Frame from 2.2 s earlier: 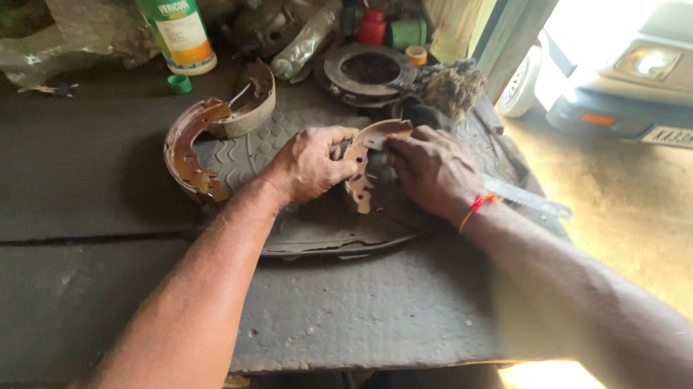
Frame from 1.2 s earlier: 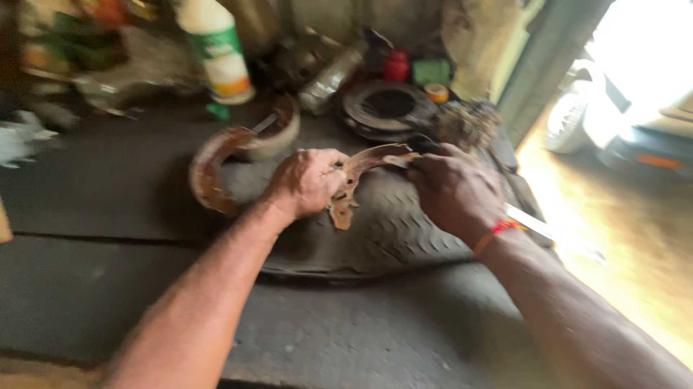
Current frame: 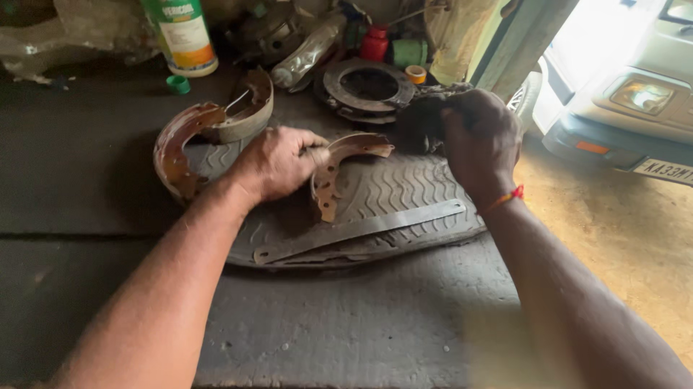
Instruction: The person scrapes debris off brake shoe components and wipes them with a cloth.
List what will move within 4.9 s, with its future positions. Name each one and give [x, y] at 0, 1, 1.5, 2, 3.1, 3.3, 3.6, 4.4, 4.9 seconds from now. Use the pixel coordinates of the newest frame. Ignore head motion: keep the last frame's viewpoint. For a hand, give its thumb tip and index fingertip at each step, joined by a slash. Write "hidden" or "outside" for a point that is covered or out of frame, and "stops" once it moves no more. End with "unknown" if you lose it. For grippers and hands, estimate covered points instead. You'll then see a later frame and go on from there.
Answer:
curved rusty brake shoe: [334, 160] [328, 161] [324, 165] [330, 163] [342, 135] [325, 154] [315, 167] [321, 157] [329, 147]
dark wiping cloth: [424, 122] [368, 149] [354, 156] [359, 139] [310, 169] [386, 132] [334, 149] [339, 163] [335, 202]
left hand: [325, 154]/[325, 146] [316, 154]/[325, 143] [318, 152]/[324, 141] [331, 214]/[329, 140] [321, 221]/[330, 147] [324, 221]/[320, 136] [321, 219]/[322, 136] [322, 217]/[332, 136] [317, 221]/[326, 139]
right hand: [448, 111]/[450, 106] [364, 167]/[362, 145] [367, 176]/[342, 152] [367, 155]/[365, 112] [331, 182]/[313, 171] [390, 125]/[375, 113] [340, 170]/[329, 158] [347, 161]/[340, 153] [339, 209]/[317, 186]

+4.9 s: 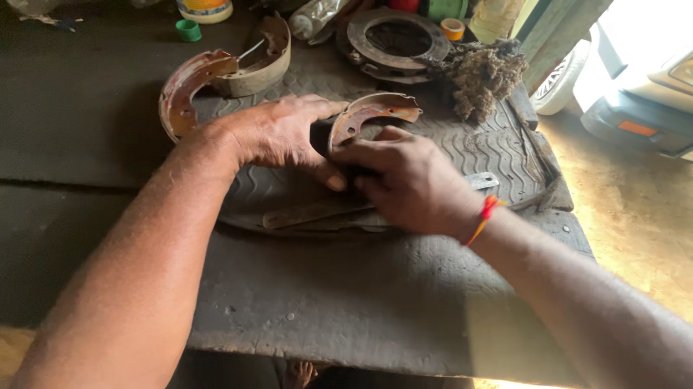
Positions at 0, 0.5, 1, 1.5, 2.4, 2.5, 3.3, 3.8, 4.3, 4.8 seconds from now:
curved rusty brake shoe: [352, 116] [351, 116] [350, 113] [349, 121] [365, 126] [368, 130] [357, 128] [322, 127] [344, 144] [332, 144]
dark wiping cloth: [357, 175] [364, 175] [365, 160] [447, 109] [452, 75] [439, 67] [434, 97] [364, 141] [378, 100] [379, 134]
left hand: [335, 195]/[350, 108] [335, 194]/[354, 109] [337, 193]/[353, 112] [334, 186]/[355, 110] [328, 58]/[343, 85] [328, 64]/[342, 88] [318, 58]/[335, 91] [302, 35]/[292, 81] [340, 49]/[318, 90] [324, 45]/[310, 88]
right hand: [359, 184]/[338, 156] [360, 184]/[346, 171] [368, 155]/[361, 134] [464, 101]/[454, 86] [446, 98]/[453, 75] [441, 99]/[449, 70] [455, 105]/[441, 99] [398, 157]/[376, 150] [406, 123]/[394, 96] [401, 146]/[399, 134]

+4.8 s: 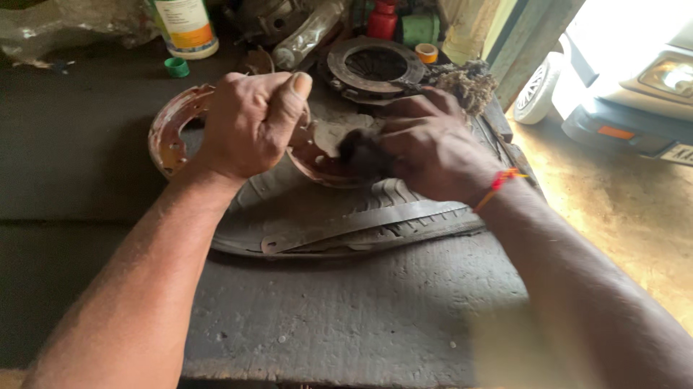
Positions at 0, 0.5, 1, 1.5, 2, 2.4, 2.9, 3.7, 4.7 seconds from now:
curved rusty brake shoe: [319, 168] [327, 165] [331, 155] [315, 181] [326, 186] [325, 205] [343, 207] [316, 171] [113, 124]
dark wiping cloth: [366, 155] [386, 149] [395, 135] [349, 176] [386, 103] [346, 144] [341, 160] [382, 144] [385, 144]
left hand: [306, 78]/[296, 116] [293, 70]/[288, 110] [302, 78]/[285, 66] [311, 88]/[324, 97] [348, 124]/[355, 119] [344, 127]/[344, 128] [338, 122]/[337, 128] [310, 84]/[317, 89] [61, 74]/[35, 70]
right hand: [388, 165]/[385, 154] [399, 164]/[398, 152] [395, 137]/[393, 133] [344, 174]/[325, 154] [386, 120]/[398, 117] [373, 165]/[355, 145] [363, 180]/[342, 155] [404, 148]/[392, 127] [400, 154]/[388, 131]

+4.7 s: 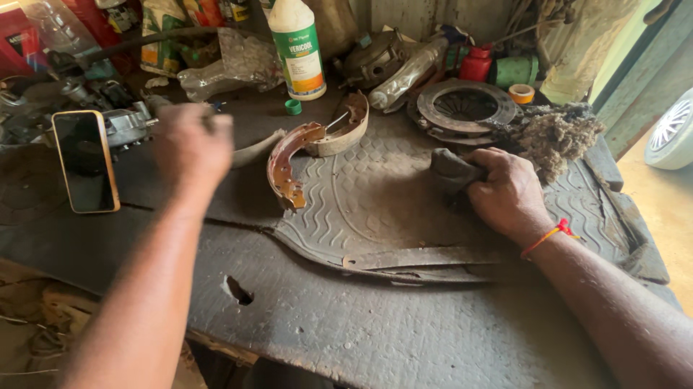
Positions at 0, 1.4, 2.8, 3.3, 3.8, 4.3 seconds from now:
curved rusty brake shoe: [249, 153] [229, 153] stops
flat metal hacksaw blade: [444, 257] [444, 257] [432, 236] [533, 189] [525, 191] [526, 208]
dark wiping cloth: [455, 173] [529, 135] [503, 156] stops
curved brake shoe with grey rim: [349, 132] [349, 132] [374, 173] [378, 174] [375, 156] [380, 178]
left hand: [222, 119]/[208, 117] [358, 154]/[357, 118] [338, 115]/[342, 117] [367, 120]/[366, 119] [409, 149]/[406, 141] [374, 142]/[383, 132]
right hand: [474, 181]/[464, 160] [515, 135]/[510, 116] [429, 248]/[424, 216] [473, 169]/[460, 151] [451, 174]/[446, 152] [440, 186]/[431, 170]

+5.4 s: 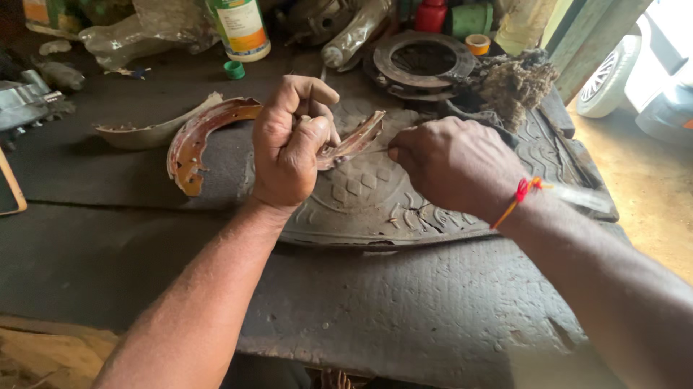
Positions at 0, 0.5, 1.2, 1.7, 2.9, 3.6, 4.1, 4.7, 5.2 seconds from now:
flat metal hacksaw blade: [498, 179] [495, 176] [496, 165] [472, 183] [500, 179] [487, 183] [478, 199] [487, 186] [485, 192]
curved brake shoe with grey rim: [344, 149] [337, 147] [357, 135] [362, 131] [358, 132] [348, 123] [348, 108] [342, 101] [339, 107]
left hand: [318, 117]/[331, 99] [297, 103]/[303, 110] [306, 135]/[335, 131] [313, 157]/[342, 133] [319, 144]/[343, 130] [338, 144]/[328, 131] [341, 132]/[338, 96] [336, 132]/[331, 95] [332, 131]/[326, 95]
right hand: [385, 150]/[387, 150] [411, 155]/[411, 145] [413, 155]/[414, 139] [384, 170]/[364, 156] [413, 169]/[400, 146] [400, 181]/[383, 159] [383, 191]/[371, 174] [399, 188]/[379, 176] [397, 195]/[379, 175]

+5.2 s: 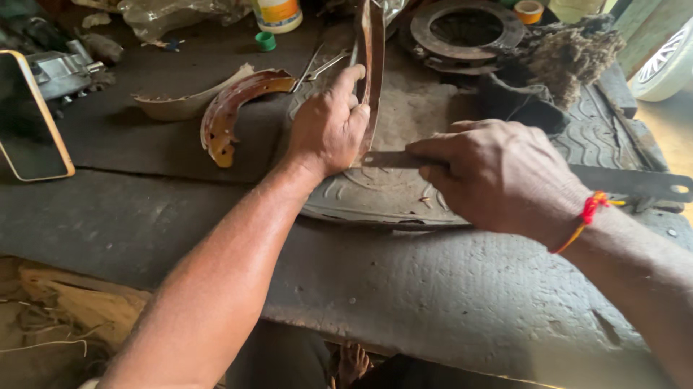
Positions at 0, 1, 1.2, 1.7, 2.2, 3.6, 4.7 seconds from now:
flat metal hacksaw blade: [525, 174] [517, 179] [509, 183] [508, 185] [518, 177] [578, 135] [553, 146]
curved brake shoe with grey rim: [370, 81] [369, 84] [371, 83] [369, 83] [365, 85] [402, 112] [386, 134]
left hand: [363, 106]/[357, 68] [362, 108]/[359, 69] [362, 108]/[360, 70] [361, 106]/[357, 67] [357, 108]/[354, 71] [428, 171]/[401, 80] [448, 217]/[418, 174]
right hand: [427, 173]/[409, 152] [403, 165]/[398, 153] [403, 162]/[399, 157] [407, 171]/[404, 166] [410, 179]/[391, 160] [488, 103]/[499, 99] [465, 129]/[450, 113]

